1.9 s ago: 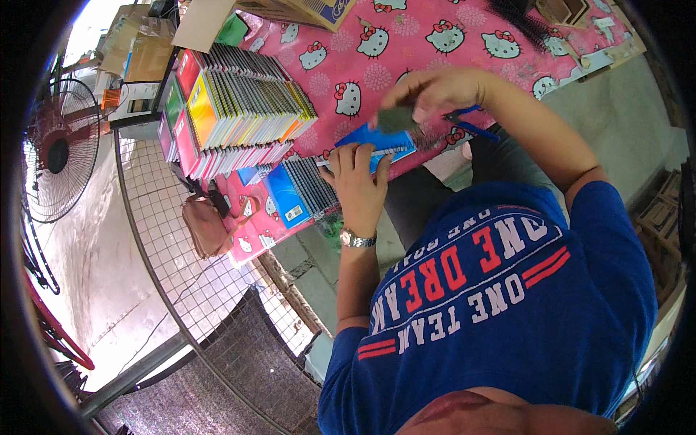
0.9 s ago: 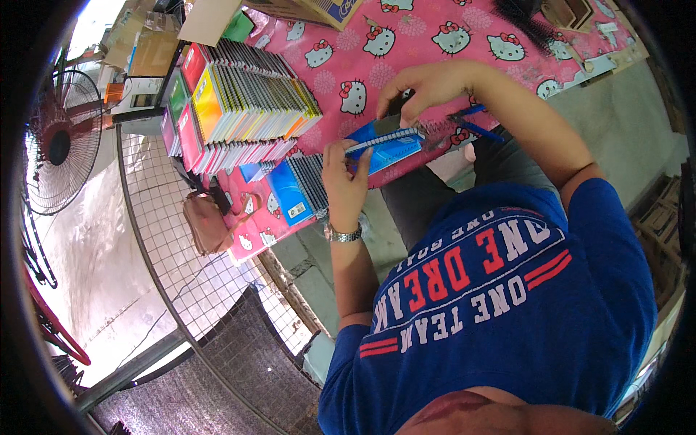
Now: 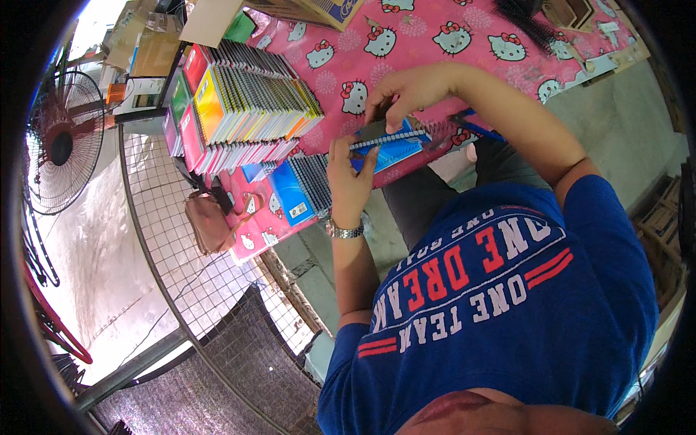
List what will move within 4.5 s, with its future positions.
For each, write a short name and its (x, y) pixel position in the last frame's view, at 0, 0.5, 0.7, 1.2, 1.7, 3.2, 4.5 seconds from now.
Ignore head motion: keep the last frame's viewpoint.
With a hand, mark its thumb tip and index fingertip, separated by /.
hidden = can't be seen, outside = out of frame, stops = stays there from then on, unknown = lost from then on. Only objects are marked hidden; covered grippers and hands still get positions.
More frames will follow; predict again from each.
dark green rubber pad: (373, 128) (424, 67) (432, 62) stops
blue-handled pliers: (468, 122) (468, 122) (468, 122) (415, 151) (366, 166) (462, 115) (462, 115)
blue notebook: (385, 140) (377, 132) (371, 126) (372, 128) (374, 126) (288, 197) (288, 197)
blue notebook: (393, 152) (393, 152) (393, 152) (393, 152) hidden (377, 141) (366, 141)
black spiral coil: (394, 137) (381, 128) (361, 114) (365, 117) (367, 115) (300, 189) (300, 189)
left hand: (375, 150)/(359, 139) (363, 149)/(354, 143) (350, 151)/(343, 147) (352, 152)/(340, 143) (350, 158)/(344, 148) (398, 163)/(392, 147) (381, 139)/(373, 129)
right hand: (390, 131)/(363, 127) (430, 84)/(417, 61) (457, 104)/(448, 75) (423, 167)/(406, 131) (378, 178)/(370, 153) (507, 25)/(505, 12) (412, 118)/(397, 112)

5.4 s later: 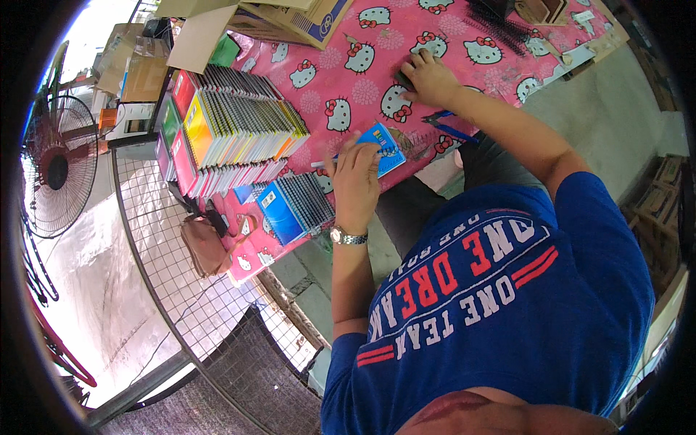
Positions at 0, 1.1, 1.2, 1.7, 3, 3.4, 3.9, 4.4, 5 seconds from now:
dark green rubber pad: (406, 78) (378, 126) (376, 129) (365, 131) (411, 79) stops
blue-handled pliers: (443, 123) (443, 123) (443, 123) (443, 123) (442, 130) (355, 174) (389, 140) (426, 125) (426, 125)
blue notebook: (351, 159) (371, 151) (372, 149) (374, 149) (356, 137) (358, 136) (294, 180) (282, 214) (280, 212)
black spiral coil: (397, 146) (398, 144) (396, 142) (383, 146) (346, 131) (350, 130) (296, 174) (292, 207) (292, 206)
left hand: (385, 158)/(375, 146) (361, 159)/(348, 151) (364, 158)/(351, 150) (368, 157)/(352, 147) (335, 160)/(330, 153) (342, 168)/(330, 155) (280, 208)/(271, 195) (269, 197)/(267, 184) (284, 217)/(269, 207)
right hand: (404, 89)/(402, 63) (396, 140)/(369, 138) (392, 138)/(365, 136) (388, 146)/(362, 145) (451, 147)/(440, 115) (379, 189)/(359, 158) (416, 154)/(398, 124) (466, 53)/(460, 37) (493, 29)/(486, 18)

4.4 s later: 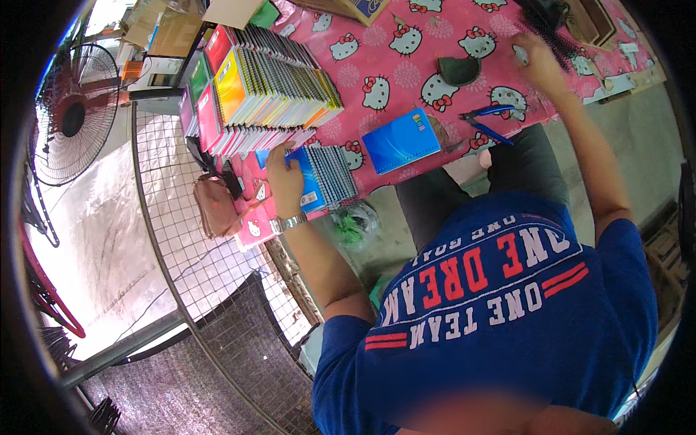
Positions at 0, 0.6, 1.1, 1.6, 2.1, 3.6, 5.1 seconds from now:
dark green rubber pad: (458, 71) (458, 71) (458, 71) (458, 71) (458, 71) (446, 117) (413, 129)
blue notebook: (401, 140) (401, 140) (407, 133) (391, 138) (387, 138) (409, 140) (405, 139)
black spiral coil: hidden hidden (523, 29) (443, 109) (433, 127) (455, 148) (425, 138)
left hand: (293, 163)/(293, 149) (304, 186)/(290, 173) (416, 162)/(412, 145) (396, 148)/(398, 133) (407, 140)/(399, 132) (426, 154)/(411, 137) (395, 146)/(382, 133)
right hand: (515, 56)/(512, 40) (544, 40)/(538, 27) (531, 39)/(526, 28) (453, 113)/(432, 98) (431, 130)/(416, 123) (445, 139)/(428, 131) (416, 146)/(399, 138)

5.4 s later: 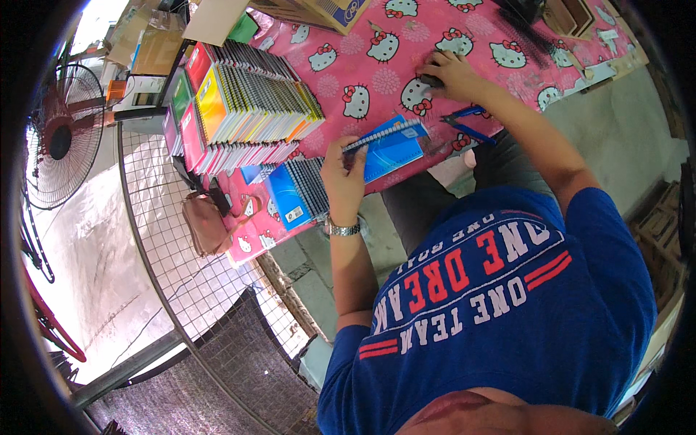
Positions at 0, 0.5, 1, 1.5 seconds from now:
blue-handled pliers: (462, 122) (454, 132) (369, 171) (390, 170)
blue notebook: (382, 136) (378, 133) (378, 134) (363, 137)
black spiral coil: (382, 132) (369, 127) (369, 128) (354, 133)
left hand: (366, 153)/(356, 143) (353, 155)/(346, 148) (351, 164)/(347, 151) (338, 172)/(329, 160)
right hand: (428, 99)/(420, 76) (456, 149)/(445, 120) (387, 181)/(370, 155) (393, 180)/(378, 159)

